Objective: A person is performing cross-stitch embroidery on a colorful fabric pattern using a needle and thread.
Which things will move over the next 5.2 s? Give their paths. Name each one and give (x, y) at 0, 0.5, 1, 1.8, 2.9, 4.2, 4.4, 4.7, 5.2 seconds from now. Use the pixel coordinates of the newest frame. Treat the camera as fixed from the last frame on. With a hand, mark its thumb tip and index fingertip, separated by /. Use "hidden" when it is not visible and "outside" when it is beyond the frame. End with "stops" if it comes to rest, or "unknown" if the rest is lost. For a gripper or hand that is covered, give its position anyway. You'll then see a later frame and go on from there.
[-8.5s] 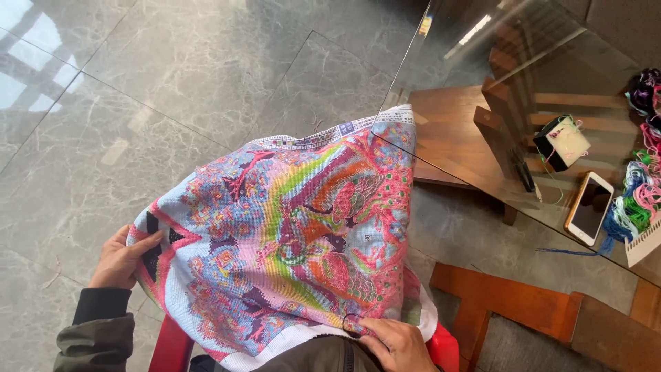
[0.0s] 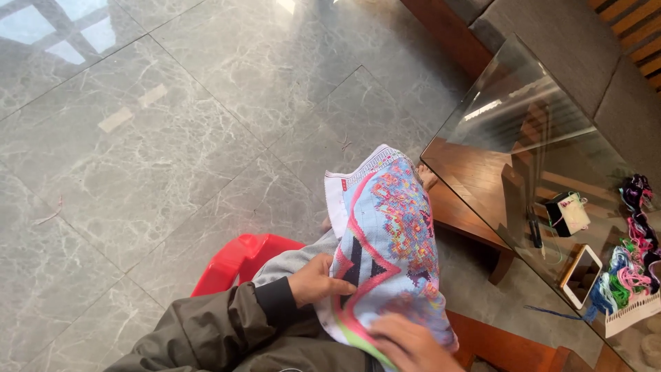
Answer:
needle with black thread: hidden (352, 289) (350, 287) (587, 231) (415, 241) (426, 276) (371, 302) (373, 297) (361, 291)
left hand: (354, 290)/(352, 286) (354, 292)/(343, 293) (358, 294)/(340, 293) (347, 284)/(357, 279) (357, 307)/(361, 288) (355, 306)/(358, 297) (357, 305)/(355, 301) (358, 303)/(358, 300) (358, 298)/(361, 289)
right hand: (376, 345)/(367, 330) (359, 289)/(358, 283) (357, 285)/(357, 288) (621, 283)/(543, 239) (418, 245)/(418, 245) (435, 281)/(429, 278) (381, 308)/(377, 298) (383, 301)/(379, 292) (369, 287)/(368, 288)

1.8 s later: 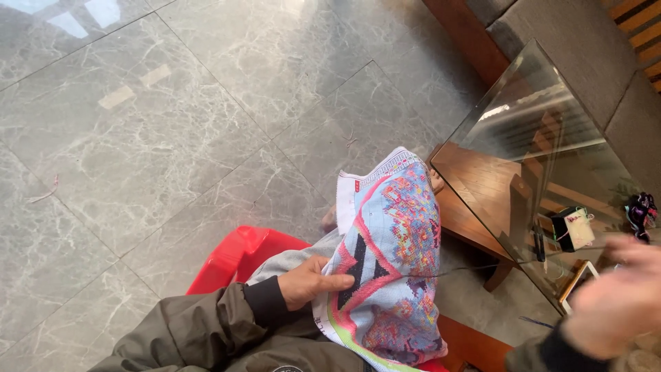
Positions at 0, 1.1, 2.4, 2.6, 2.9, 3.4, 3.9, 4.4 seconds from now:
needle with black thread: (607, 248) (424, 245) (433, 282) (375, 305) (378, 300) (366, 293) (401, 275) (434, 251)
left hand: (352, 285)/(362, 280) (361, 310)/(365, 289) (359, 308)/(362, 298) (361, 308)/(359, 303) (362, 306)/(362, 301) (362, 300)/(366, 291) stops
right hand: (642, 305)/(557, 252) (427, 250)/(426, 250) (442, 287)/(436, 284) (385, 311)/(382, 301) (388, 304)/(384, 295) (374, 289)/(373, 291) (408, 276)/(408, 276) (442, 254)/(442, 255)

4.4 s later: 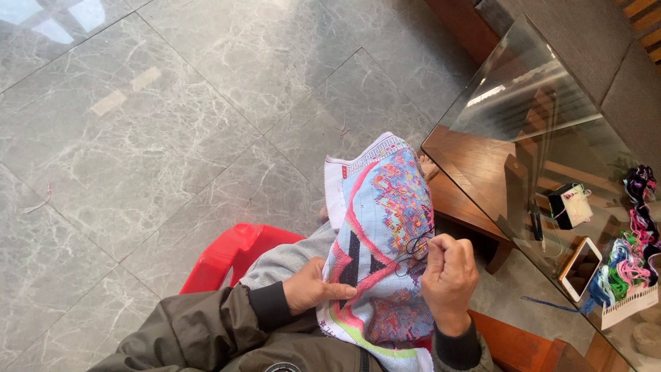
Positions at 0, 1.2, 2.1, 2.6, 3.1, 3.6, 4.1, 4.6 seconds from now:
needle with black thread: (427, 241) (482, 201) (363, 286) (361, 286) (361, 288) (360, 286) (361, 286) (360, 294)
left hand: (356, 293)/(360, 285) (355, 294)/(362, 283) (357, 292)/(357, 291) (358, 293)/(354, 295) (359, 294)/(354, 292) (355, 286)/(348, 295) (356, 287)/(349, 296) (360, 308)/(361, 298)
right hand: (434, 243)/(435, 245) (490, 199)/(490, 201) (376, 293)/(369, 280) (377, 291)/(368, 281) (381, 291)/(368, 285) (375, 286)/(366, 286) (370, 289)/(367, 284) (376, 295)/(376, 285)

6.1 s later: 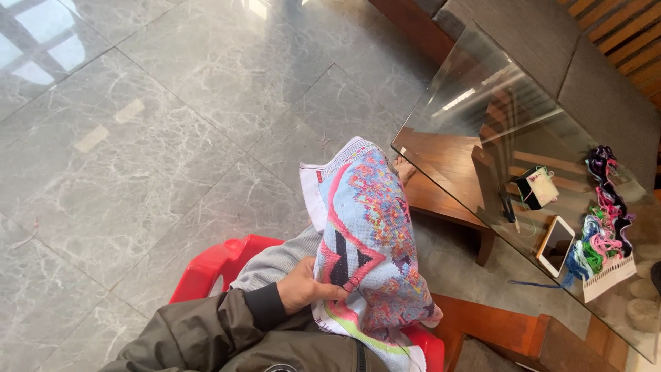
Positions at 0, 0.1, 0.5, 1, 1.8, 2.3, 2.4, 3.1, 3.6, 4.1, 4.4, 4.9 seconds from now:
needle with black thread: hidden hidden (360, 306) (358, 297) (356, 284) (352, 286) (351, 286) (348, 287) stops
left hand: (347, 297)/(349, 283) (345, 298)/(349, 283) (343, 296)/(347, 283) (345, 297)/(348, 285) (345, 297)/(353, 281) (343, 290)/(341, 292) (343, 290)/(340, 293) (344, 292)/(341, 290) (340, 281)/(341, 283) (340, 282)/(347, 277) (341, 286)/(349, 277) (343, 294)/(346, 281)

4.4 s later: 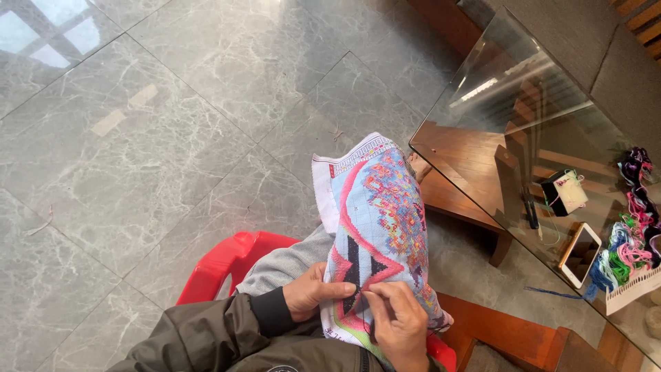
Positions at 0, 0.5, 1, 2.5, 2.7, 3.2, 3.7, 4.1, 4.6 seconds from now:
needle with black thread: (359, 290) (359, 289) (399, 241) (609, 168) (591, 191) (361, 285) (358, 285) stops
right hand: (368, 294)/(370, 290) (361, 289)/(363, 279) (429, 222)/(420, 218) (587, 164)/(600, 168) (564, 187)/(591, 190) (376, 294)/(369, 282) (373, 291)/(365, 282) (373, 291)/(364, 283) (368, 288)/(361, 281)

